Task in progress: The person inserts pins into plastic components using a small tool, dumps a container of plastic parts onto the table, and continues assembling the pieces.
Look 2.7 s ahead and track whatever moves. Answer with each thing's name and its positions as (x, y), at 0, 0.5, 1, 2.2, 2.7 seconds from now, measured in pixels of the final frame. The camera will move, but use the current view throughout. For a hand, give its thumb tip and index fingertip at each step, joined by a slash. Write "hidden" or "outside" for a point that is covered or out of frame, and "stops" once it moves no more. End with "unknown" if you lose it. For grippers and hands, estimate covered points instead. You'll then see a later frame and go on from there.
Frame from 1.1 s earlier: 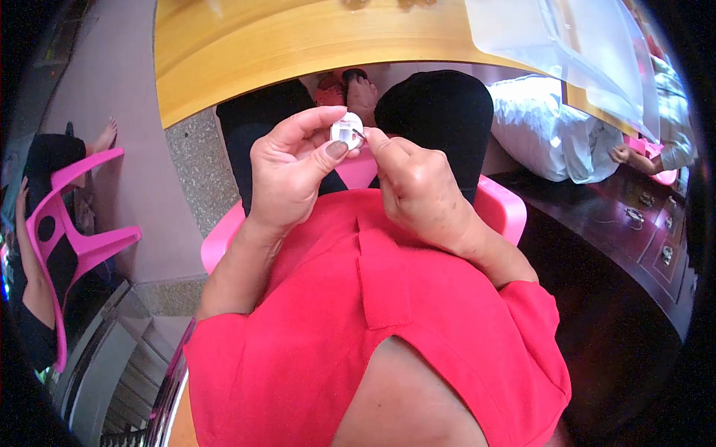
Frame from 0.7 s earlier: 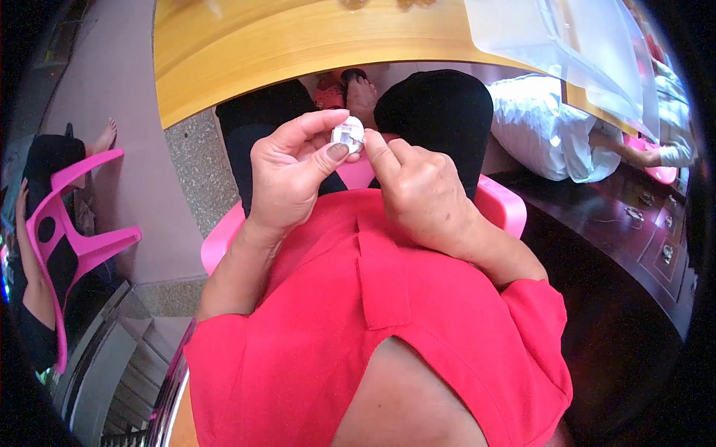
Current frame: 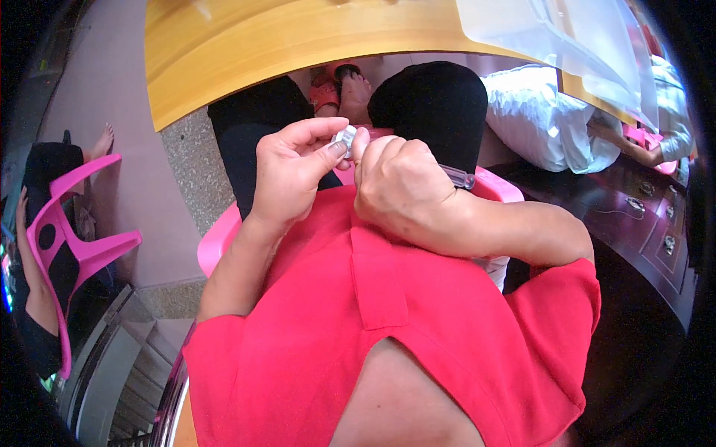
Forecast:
round white plastic component: (345, 141) (333, 132) (340, 142) (321, 137) hidden
small screwdriver with clear handle: (453, 177) (357, 140) hidden (369, 137) (384, 133)
left hand: (343, 143)/(346, 125) (312, 128)/(333, 107) (325, 134)/(343, 117) (297, 127)/(320, 112) unknown
right hand: (383, 164)/(373, 130) (387, 164)/(381, 128) (378, 167)/(381, 139) (402, 155)/(389, 137) (403, 148)/(402, 144)

